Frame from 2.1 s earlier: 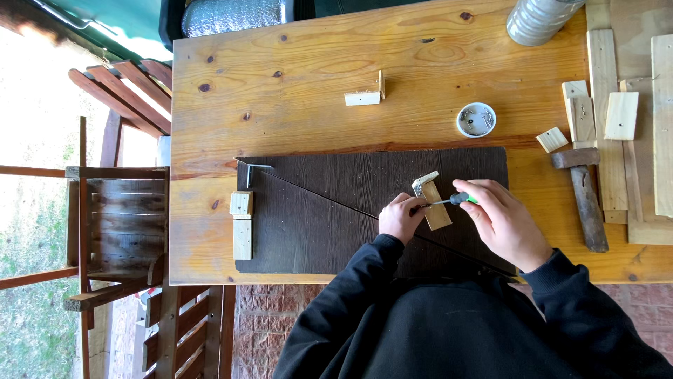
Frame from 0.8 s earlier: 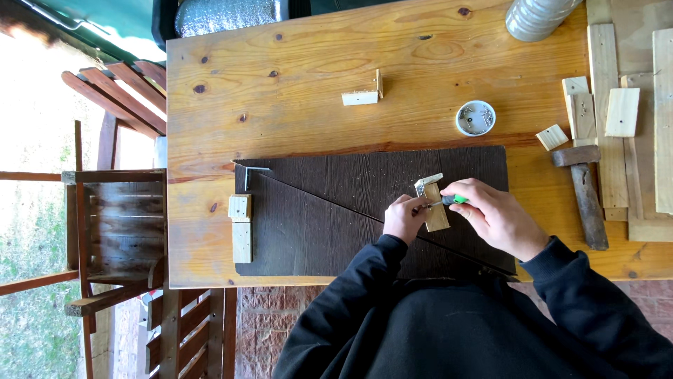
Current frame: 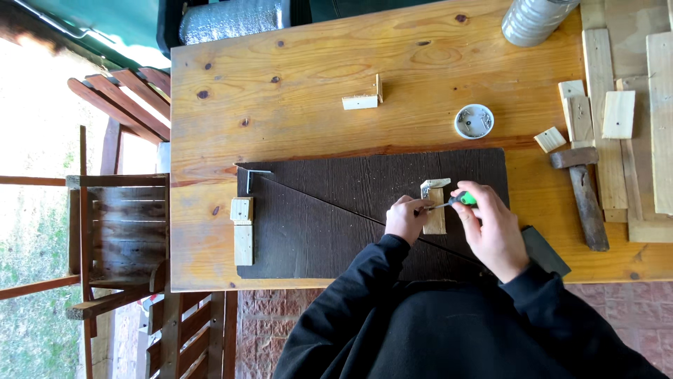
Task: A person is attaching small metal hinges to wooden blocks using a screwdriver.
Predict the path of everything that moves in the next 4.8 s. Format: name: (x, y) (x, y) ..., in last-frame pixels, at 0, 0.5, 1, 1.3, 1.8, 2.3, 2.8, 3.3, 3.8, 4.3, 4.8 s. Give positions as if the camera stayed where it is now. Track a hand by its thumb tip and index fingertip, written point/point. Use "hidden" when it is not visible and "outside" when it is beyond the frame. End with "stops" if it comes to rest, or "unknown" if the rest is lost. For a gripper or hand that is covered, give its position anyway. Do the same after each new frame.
green and black screwdriver: (451, 201) (509, 188) (469, 195) (460, 189) stops
L-shaped assembly of two wooden blocks: (433, 207) (434, 205) (431, 203) (422, 204) (437, 215) (437, 216) (424, 202) (404, 187) (407, 139) (382, 104) (375, 110)
left hand: (425, 211)/(431, 204) (413, 196)/(418, 196) (420, 188)/(421, 178) (411, 187)/(413, 175) (422, 204)/(424, 193) (422, 204)/(422, 193) (413, 213)/(419, 205) (413, 202)/(401, 189) (372, 182)/(370, 172) (356, 195)/(355, 182) (356, 195)/(355, 182)
right hand: (455, 205)/(459, 185) (519, 206)/(534, 206) (473, 216)/(478, 207) (455, 206)/(456, 201) (425, 212)/(426, 198) (429, 213)/(426, 199) (433, 206)/(425, 194) (424, 208)/(427, 187) (419, 144)/(422, 139) (390, 109)/(397, 106) (382, 113)/(390, 109)

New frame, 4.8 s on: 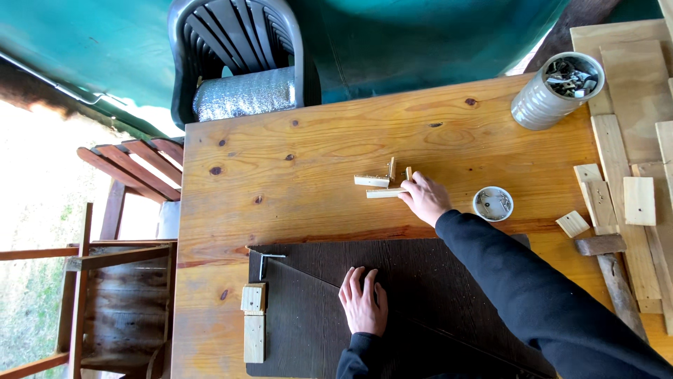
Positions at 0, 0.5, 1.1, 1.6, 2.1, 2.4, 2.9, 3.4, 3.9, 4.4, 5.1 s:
small metal angle hinge: hidden hidden hidden hidden (268, 250) (311, 265) (392, 322) (417, 304) (431, 303) (465, 291) (433, 279)
flat rectangular wooden block: (253, 339) (253, 339) (253, 339) (253, 339) (253, 339) (253, 339) (253, 339) (251, 322) (304, 314) (428, 278) (433, 297)
left hand: (378, 285)/(375, 271) (377, 285)/(374, 270) (369, 290)/(364, 273) (257, 260)/(244, 243) (256, 256)/(256, 256) (303, 277)/(305, 278) (385, 331)/(381, 327) (271, 325)/(247, 320) (316, 322)/(290, 304) (437, 291)/(422, 258) (429, 295)/(426, 275)
right hand: (399, 194)/(406, 190) (393, 196)/(403, 188) (448, 329)/(438, 317) (454, 341)/(444, 325) (455, 336)/(445, 323) (450, 329)/(441, 316) (408, 331)/(403, 322) (426, 314)/(425, 308) (430, 317)/(428, 301) (461, 297)/(463, 291) (440, 288)/(440, 279)

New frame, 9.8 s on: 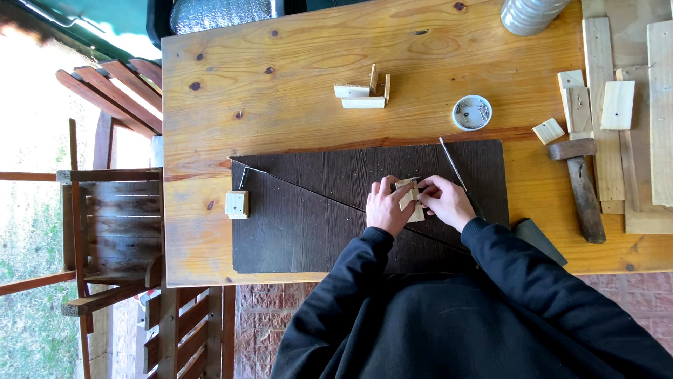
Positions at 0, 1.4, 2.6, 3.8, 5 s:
right hand: (419, 197)/(418, 188) (476, 129)/(475, 125) (453, 116)/(455, 115) (418, 190)/(417, 187) (415, 191)/(416, 188)

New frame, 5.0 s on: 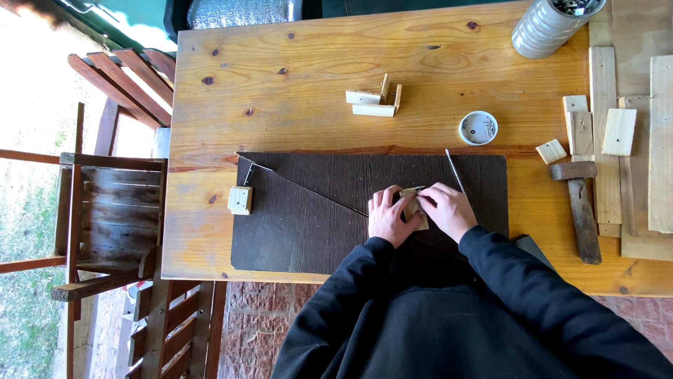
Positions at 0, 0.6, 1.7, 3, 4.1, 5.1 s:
green and black screwdriver: (456, 175) (456, 175) (467, 195) (439, 186) (432, 186) (443, 204)
right hand: (418, 198)/(419, 195) (419, 197)/(418, 195) (466, 218)/(471, 198) (444, 192)/(450, 163) (433, 194)/(427, 157) (434, 201)/(431, 198)

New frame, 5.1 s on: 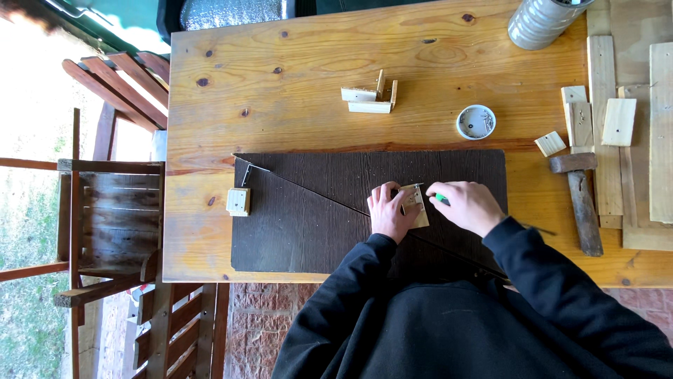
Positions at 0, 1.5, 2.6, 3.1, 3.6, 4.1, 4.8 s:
green and black screwdriver: (442, 199) (429, 198) (430, 201) (430, 202) (430, 201) (458, 178) (442, 185)
left hand: (418, 208)/(414, 192) (419, 192)/(415, 192) (420, 195)/(418, 193) stops
right hand: (434, 196)/(431, 193) (422, 201)/(423, 191) (421, 204)/(425, 194) (422, 205)/(423, 194) (424, 204)/(423, 193) (470, 169)/(461, 154) (446, 182)/(442, 168)

